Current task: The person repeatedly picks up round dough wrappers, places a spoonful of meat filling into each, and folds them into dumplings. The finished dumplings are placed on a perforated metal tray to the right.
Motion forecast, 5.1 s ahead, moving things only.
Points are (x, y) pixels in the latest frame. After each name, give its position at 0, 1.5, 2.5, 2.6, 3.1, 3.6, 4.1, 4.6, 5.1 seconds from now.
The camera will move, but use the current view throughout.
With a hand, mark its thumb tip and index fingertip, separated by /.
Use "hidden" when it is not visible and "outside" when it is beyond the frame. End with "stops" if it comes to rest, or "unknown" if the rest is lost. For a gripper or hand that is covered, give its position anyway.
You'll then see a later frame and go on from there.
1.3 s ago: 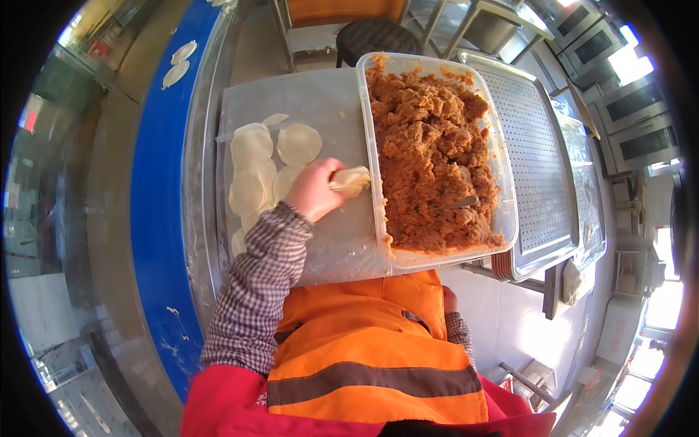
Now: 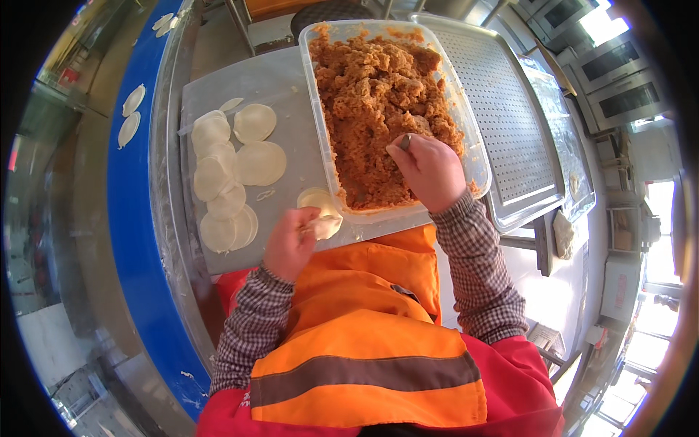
metal fork: (404, 143) (424, 159) hidden hidden (439, 97) (440, 121) (441, 155) (453, 147) hidden
round dumpling wrapper: (323, 224) (361, 168) (364, 203) (365, 203) (353, 207) (325, 213) (289, 233) (288, 230) (289, 227)
left hand: (312, 229)/(312, 219) (358, 158)/(359, 148) (372, 215)/(368, 190) (372, 215)/(368, 192) (350, 205)/(353, 186) (312, 208)/(322, 189) (273, 225)/(279, 208) (270, 219)/(280, 204) (265, 215)/(278, 204)
right hand: (393, 150)/(404, 153) (448, 142)/(438, 144) (404, 82)/(399, 78) (405, 104)/(402, 99) (453, 102)/(440, 93) (436, 110)/(430, 108) (459, 164)/(452, 156) (457, 143)/(458, 145) (433, 169)/(432, 170)

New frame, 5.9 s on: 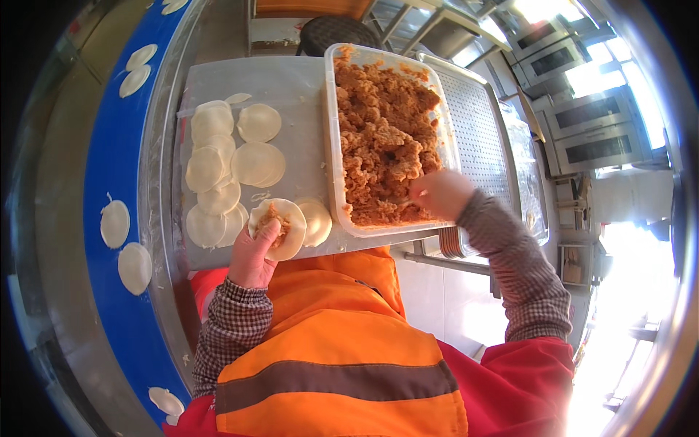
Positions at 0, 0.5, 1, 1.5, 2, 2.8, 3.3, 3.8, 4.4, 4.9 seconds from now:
metal fork: hidden hidden (439, 182) (437, 175) (418, 198) stops
round dumpling wrapper: (277, 227) (280, 231) (286, 228) (284, 228) (287, 243) (291, 254) (288, 257) (297, 258) (308, 260) (298, 263)
stack of round dough wrappers: (141, 57) (141, 57) (141, 57) (141, 57) (141, 57) (141, 57) (109, 234) (122, 252) (244, 190) (244, 190)
stack of round dough wrappers: (134, 81) (134, 81) (134, 81) (134, 81) (134, 81) (134, 81) (134, 81) (134, 81) (134, 81) (159, 357)
left hand: (272, 221)/(274, 205) (271, 221)/(277, 210) (277, 219)/(284, 207) (278, 223)/(279, 206) (285, 238)/(284, 220) (294, 254)/(292, 238) (103, 229)/(92, 221) (115, 245)/(110, 235) (199, 210)/(192, 193) (150, 353)/(145, 354)
right hand: (422, 192)/(420, 196) (387, 186)/(389, 188) (458, 184)/(455, 187) (458, 178)/(459, 181) (325, 230)/(322, 222) (299, 247)/(300, 242) (300, 237)/(294, 233) (310, 240)/(304, 234) (321, 241)/(313, 235) (306, 244)/(298, 239)

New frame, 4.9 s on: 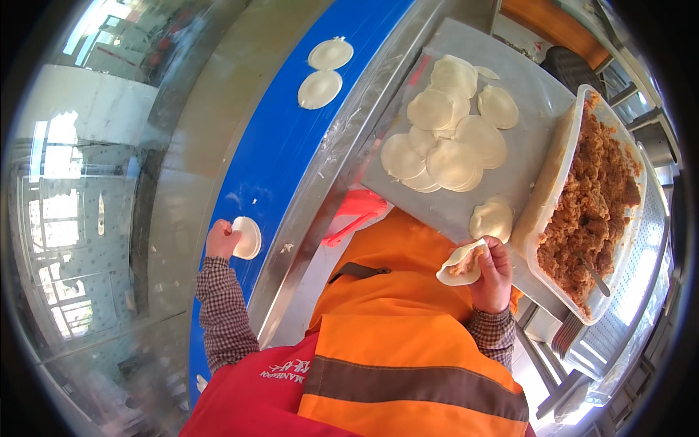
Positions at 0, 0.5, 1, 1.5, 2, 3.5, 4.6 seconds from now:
round dumpling wrapper: (462, 263) (470, 268) (468, 263) (466, 263) (463, 247) (464, 242) (459, 247)
stack of round dough wrappers: (246, 237) (440, 195) (450, 196) stops
stack of round dough wrappers: (330, 54) (330, 54) (295, 107) (350, 97) (483, 126) stops
left hand: (237, 233)/(231, 230) (410, 180)/(411, 161) (276, 110)/(270, 106) (323, 91)/(325, 86) (459, 179)/(472, 191) (457, 252)/(471, 243) (462, 236)/(469, 241)
right hand: (484, 250)/(480, 241) (491, 259)/(487, 249) (487, 256)/(483, 245) (485, 253)/(481, 245) (484, 242)/(479, 234) (471, 250)/(477, 240) (466, 253)/(472, 244)

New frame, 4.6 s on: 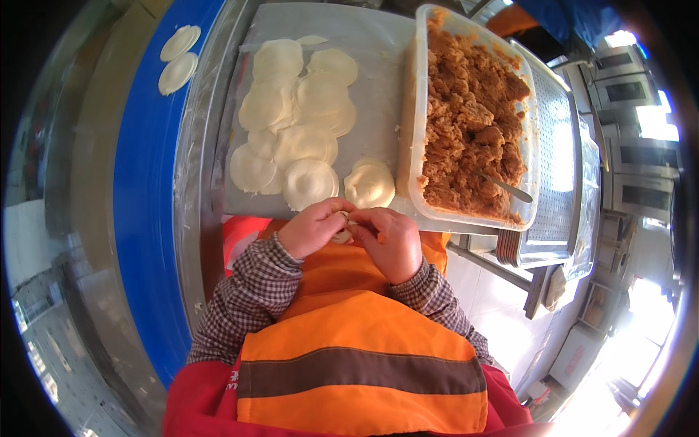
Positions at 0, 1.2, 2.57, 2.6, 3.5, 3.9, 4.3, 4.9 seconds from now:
round dumpling wrapper: (344, 227) (334, 225) (407, 236) (433, 240) (526, 244) stops
clump of dough wrappers: (369, 184) (369, 184) hidden hidden (371, 227) (515, 261) (573, 264) hidden
left hand: (342, 214)/(355, 214) (336, 209)/(338, 212) (394, 174)/(425, 179) (410, 176)/(437, 178) (346, 231)/(365, 214) (378, 216)/(388, 190) (333, 204)/(336, 191) (193, 170)/(194, 162)
right hand: (354, 229)/(355, 218) (349, 231)/(354, 223) (419, 258)/(436, 225) (436, 261)/(456, 230) (384, 248)/(404, 209) (520, 268)/(532, 262) (559, 278)/(563, 279) (491, 264)/(483, 269)

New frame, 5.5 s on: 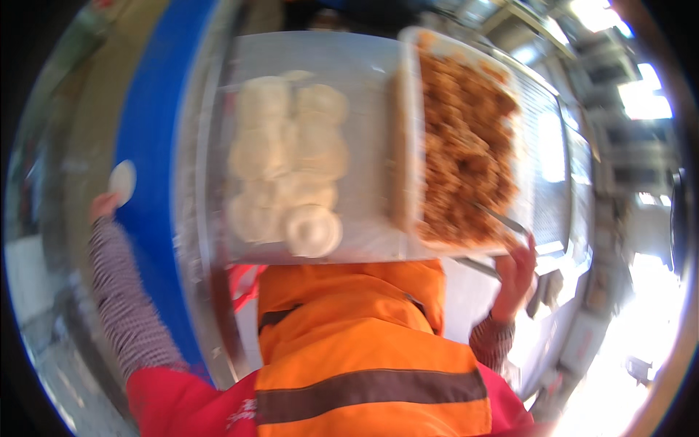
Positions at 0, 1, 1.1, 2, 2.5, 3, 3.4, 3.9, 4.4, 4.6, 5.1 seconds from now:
metal fork: (502, 220) (478, 246) (480, 239) (501, 225) (524, 228) (520, 235) (518, 230) (522, 214) (504, 201) stops
round dumpling wrapper: (122, 181) (135, 257) (140, 264) (169, 320) (375, 163) (396, 175) (395, 187) (382, 180) (360, 225) (353, 238) (363, 245)
left hand: (117, 194)/(116, 199) (106, 255)/(103, 254) (110, 262)/(107, 261) (109, 293)/(107, 279) (376, 161)/(386, 149) (453, 204)/(448, 164) (465, 206)/(458, 175) (423, 184)/(418, 164) (395, 234)/(395, 210) (388, 257)/(391, 235) (388, 268)/(392, 251)
right hand: (505, 263)/(528, 237) (481, 242)/(478, 244) (488, 234)/(481, 237) (524, 226)/(508, 222) (550, 254)/(540, 244) (537, 251)/(537, 246) (534, 249)/(536, 244) (531, 226)/(535, 226) (450, 249)/(449, 226) (403, 261)/(403, 250) (403, 264)/(409, 257)

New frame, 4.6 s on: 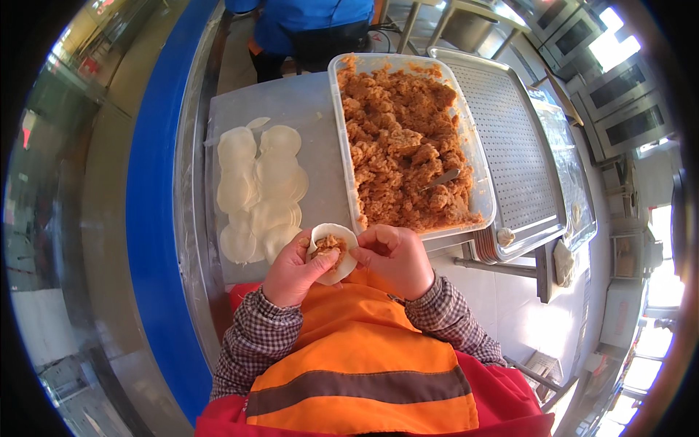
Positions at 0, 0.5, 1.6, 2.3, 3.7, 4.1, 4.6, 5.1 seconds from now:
left hand: (334, 252)/(339, 234) (343, 264)/(348, 250) (337, 264)/(349, 246) (339, 267)/(347, 250) (332, 259)/(349, 250) (315, 238)/(338, 237) (311, 245)/(330, 246) (319, 243)/(327, 255)
right hand: (353, 255)/(356, 246) (352, 257)/(356, 250) (358, 252)/(360, 251) (355, 266)/(357, 255) (348, 267)/(348, 259) (348, 261)/(350, 251) (335, 267)/(335, 257) (344, 269)/(342, 256)

